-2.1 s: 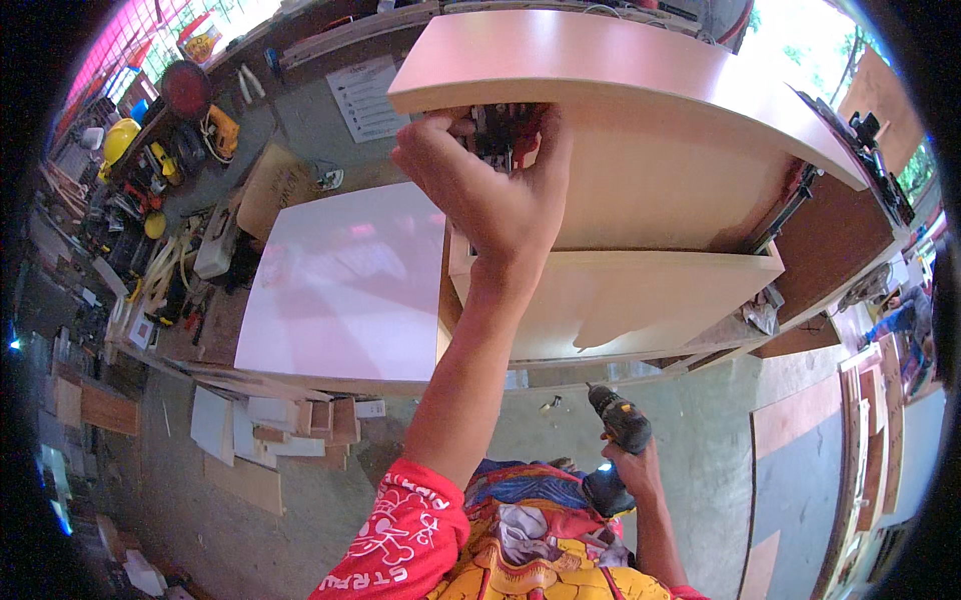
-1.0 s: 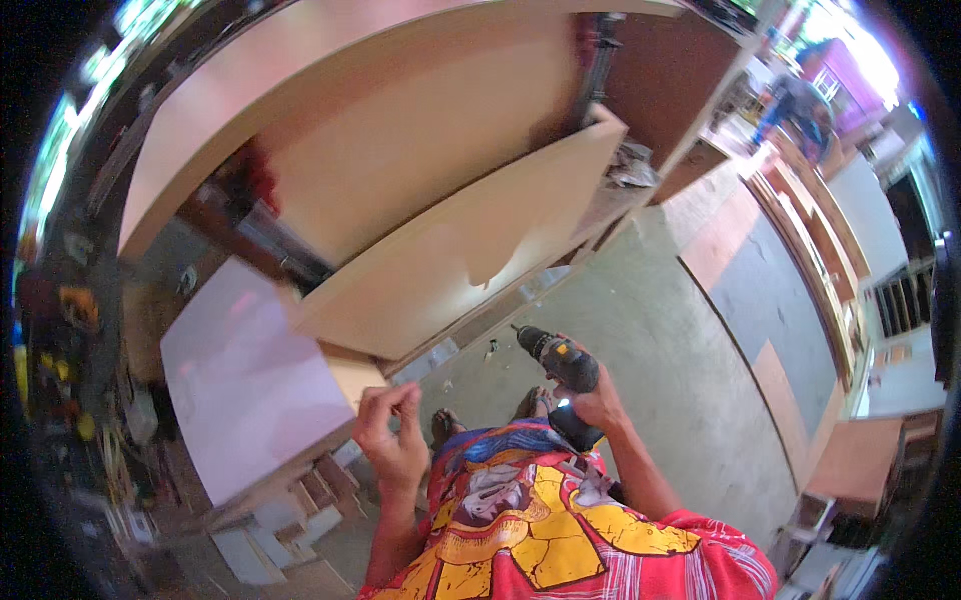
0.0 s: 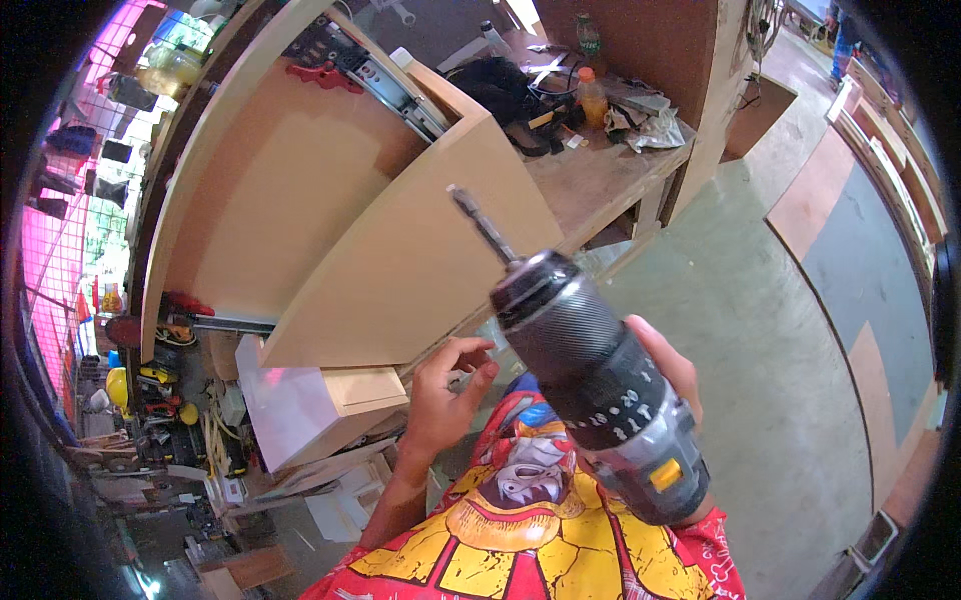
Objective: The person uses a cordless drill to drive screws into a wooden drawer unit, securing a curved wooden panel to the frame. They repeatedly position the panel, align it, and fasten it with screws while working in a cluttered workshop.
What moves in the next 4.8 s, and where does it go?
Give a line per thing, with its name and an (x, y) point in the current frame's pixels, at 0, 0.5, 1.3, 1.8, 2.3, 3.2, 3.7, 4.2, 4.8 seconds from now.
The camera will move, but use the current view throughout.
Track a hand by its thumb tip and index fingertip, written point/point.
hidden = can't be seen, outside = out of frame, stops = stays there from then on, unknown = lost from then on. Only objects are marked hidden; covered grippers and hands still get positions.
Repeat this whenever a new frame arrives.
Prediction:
black and yellow cordless drill: (608, 397) (680, 180) (528, 122) (501, 126) stops
grey sharpening stone block: (628, 99) (628, 99) (628, 99) (612, 102) (620, 156) (545, 165) (511, 151) (466, 141) (357, 12)
flat red box with label: hidden hidden hidden hidden hidden (653, 34) (553, 112) (506, 92) outside
left hand: (494, 371)/(487, 347) (525, 369)/(526, 338) (554, 354)/(546, 320) (586, 290)/(578, 270) (636, 159)/(646, 171) (564, 226)/(573, 198) (540, 205)/(529, 154) (526, 197)/(468, 145) (224, 200)/(159, 154)
right hand: (558, 427)/(609, 323) (648, 258)/(681, 197) (518, 203)/(518, 130) (622, 125)/(619, 85) (642, 149)/(632, 131) (646, 61)/(637, 40) (565, 126)/(537, 88) (503, 217)/(493, 75) outside

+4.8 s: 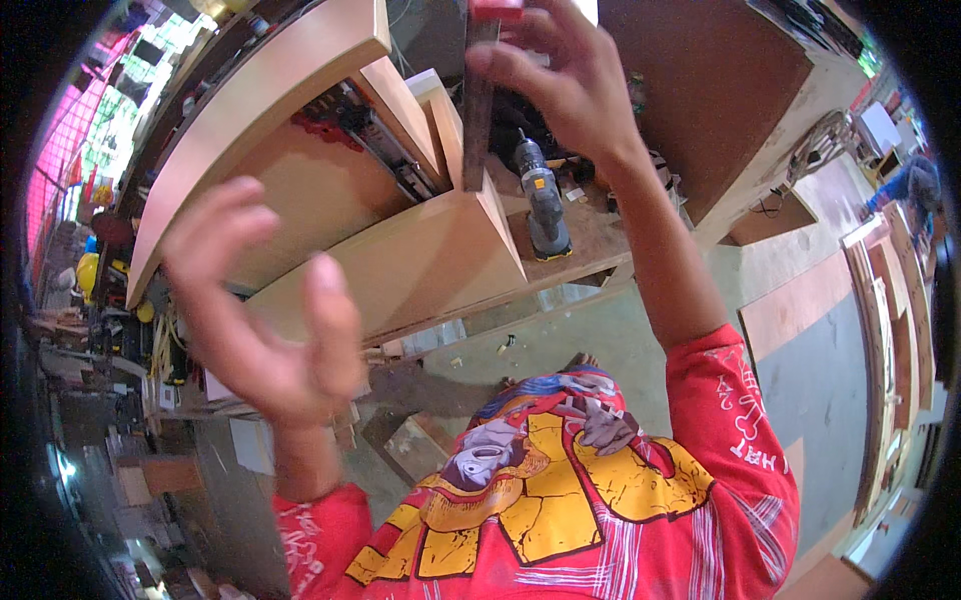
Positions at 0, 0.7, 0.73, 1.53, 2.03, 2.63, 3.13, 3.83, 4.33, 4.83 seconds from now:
grey sharpening stone block: (478, 105) (384, 107) (380, 110) (410, 223) (393, 138) (433, 141) (410, 152) (349, 162) (290, 106) (326, 61)
flat red box with label: (495, 7) (335, 38) (327, 39) (343, 90) (337, 66) (364, 72) (343, 61) (285, 128) (248, 40) outside
wooden drawer with front panel: (293, 172) (293, 172) (293, 172) (293, 172) (239, 185) (241, 190) (232, 203) (217, 219) (203, 239) (206, 245)
left hand: (327, 261)/(263, 198) (212, 259)/(160, 210) (183, 296)/(150, 272) (81, 358)/(74, 299) (279, 25)/(276, 91) (287, 5)/(296, 83) outside/(287, 85) outside/(279, 63) (392, 6)/(376, 44) (627, 161)/(593, 139)
right hand: (461, 41)/outside (353, 119)/(321, 18) (351, 125)/(318, 19) (377, 200)/(334, 68) (367, 143)/(342, 24) (412, 150)/(361, 49) (383, 155)/(338, 26) (343, 159)/(328, 35) (329, 95)/(340, 25) (459, 77)/outside

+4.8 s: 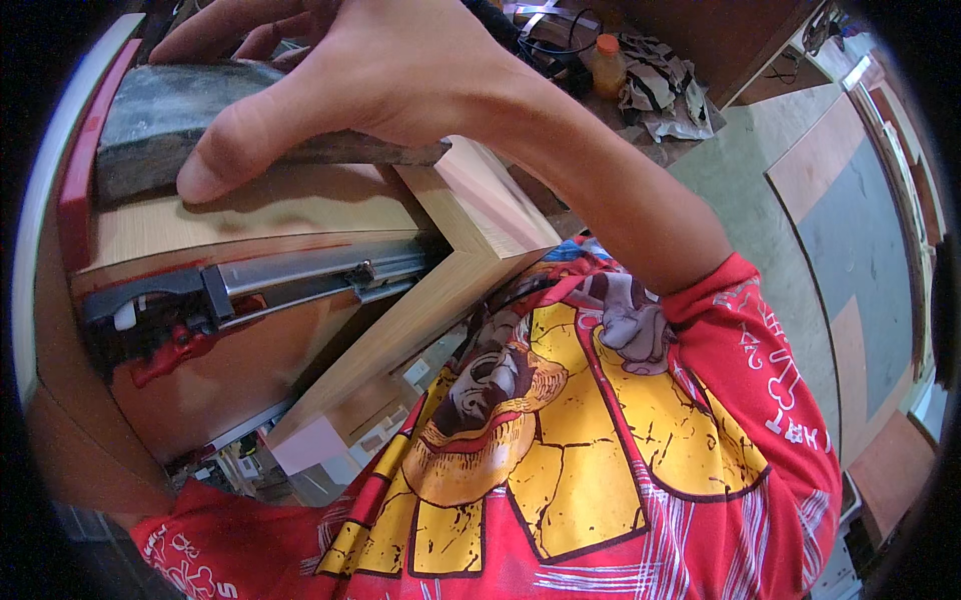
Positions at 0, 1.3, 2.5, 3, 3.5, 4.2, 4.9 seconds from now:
black and yellow cordless drill: (524, 182) (524, 182) (524, 182) (524, 182) (511, 121) (314, 180) (462, 205)
grey sharpening stone block: (195, 127) (220, 150) (223, 122) outside stops
flat red box with label: (87, 157) (119, 157) (174, 170) hidden hidden hidden hidden
wooden drawer with front panel: (203, 315) (188, 337) (218, 287) (216, 225) (219, 177) stops
left hand: (599, 59)/(549, 36) (381, 110)/outside (134, 301)/(161, 133) unknown
right hand: (295, 257)/(172, 20) (268, 244)/(235, 101) (172, 239)/(185, 97) (548, 180)/(535, 121) (523, 157)/(527, 122) (496, 267)/(517, 144) (508, 276)/(478, 165)

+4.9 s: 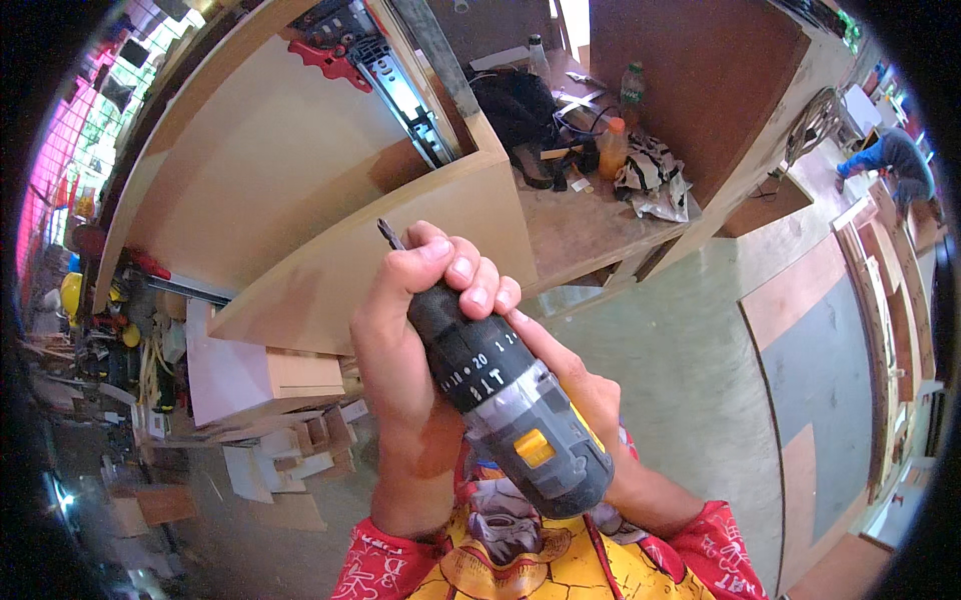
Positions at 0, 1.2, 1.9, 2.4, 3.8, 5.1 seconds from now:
black and yellow cordless drill: (510, 405) (149, 297) (177, 271) (188, 268) (443, 178) (207, 425)
left hand: (423, 240)/(422, 256) (330, 129)/(425, 122) (302, 82)/(414, 53) (310, 77)/(432, 36) (401, 9)/outside (332, 124)/(353, 105)
right hand: (497, 418)/(514, 314) (414, 301)/(490, 145) (394, 285)/(454, 106) (445, 293)/(489, 190) (537, 206)/(560, 162) (479, 308)/(566, 285)

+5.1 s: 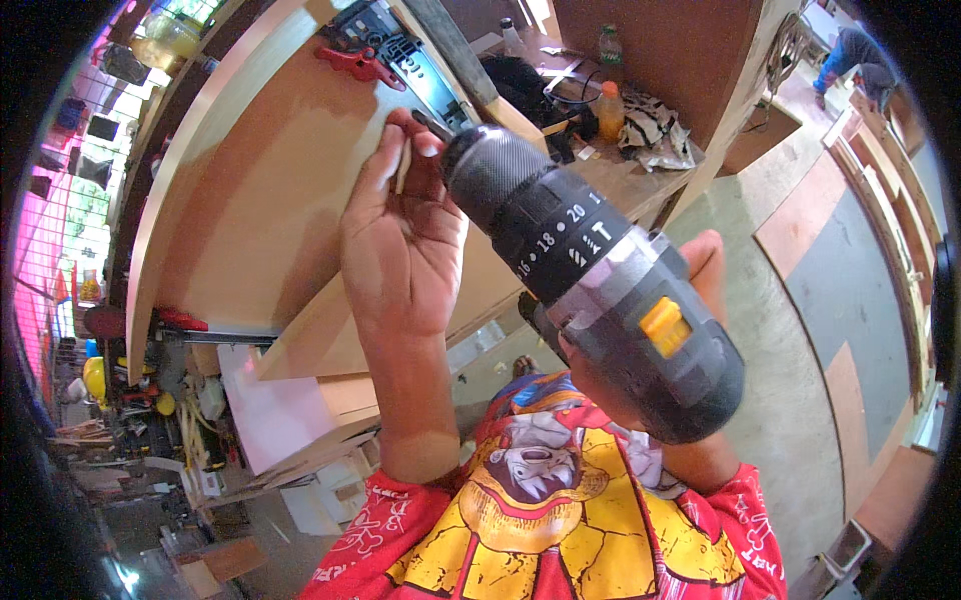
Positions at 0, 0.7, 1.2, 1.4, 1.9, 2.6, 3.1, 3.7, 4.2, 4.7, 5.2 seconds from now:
black and yellow cordless drill: (608, 300) (689, 239) (673, 219) (631, 185) (591, 120) (615, 101) (557, 114) (628, 117) (657, 131) (630, 144) (633, 133)
left hand: (384, 142)/(402, 122) (121, 183)/(125, 154) (189, 116)/(195, 110) (191, 117)/(201, 112) (176, 68)/(170, 59) (402, 87)/(434, 42) (406, 40)/outside (411, 34)/outside (417, 43)/(408, 3) (422, 50)/(433, 11) (394, 38)/(432, 4)
right hand: (568, 303)/(648, 264) (617, 278)/(690, 229) (611, 281)/(672, 192) (586, 240)/(613, 163) (534, 196)/(560, 129) (543, 170)/(546, 89) (497, 194)/(490, 91) (535, 188)/(572, 106) (561, 200)/(582, 110) (544, 212)/(544, 151) (539, 202)/(547, 136)

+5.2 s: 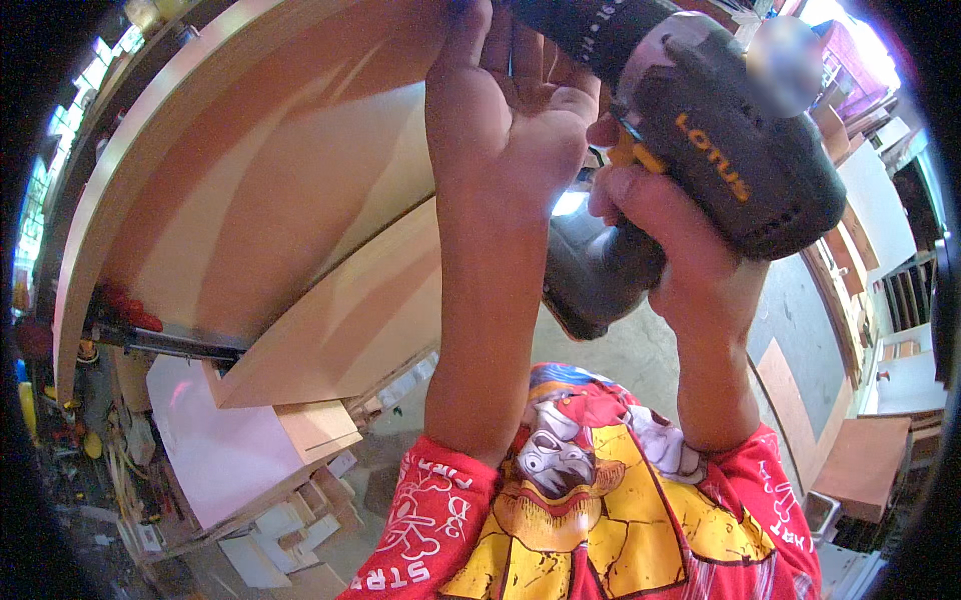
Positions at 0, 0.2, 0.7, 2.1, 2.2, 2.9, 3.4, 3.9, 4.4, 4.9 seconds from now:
black and yellow cordless drill: (713, 132) (736, 123) (710, 127) (741, 135) (744, 140) (753, 141) (699, 128) (730, 264) (720, 134) (746, 159)
left hand: outside (450, 11)/outside (465, 28)/(505, 13) (291, 48)/(258, 4) (297, 33)/outside outside outside (86, 138)/(84, 118) (117, 132)/(125, 123) (118, 135)/(128, 122)
right hand: (618, 181)/(621, 124) (640, 170)/(627, 113) (616, 176)/(609, 124) (636, 180)/(649, 120) (636, 177)/(647, 126) (636, 175)/(643, 127) (606, 189)/(642, 97) (726, 266)/(707, 186) (636, 173)/(650, 123) (665, 185)/(683, 117)

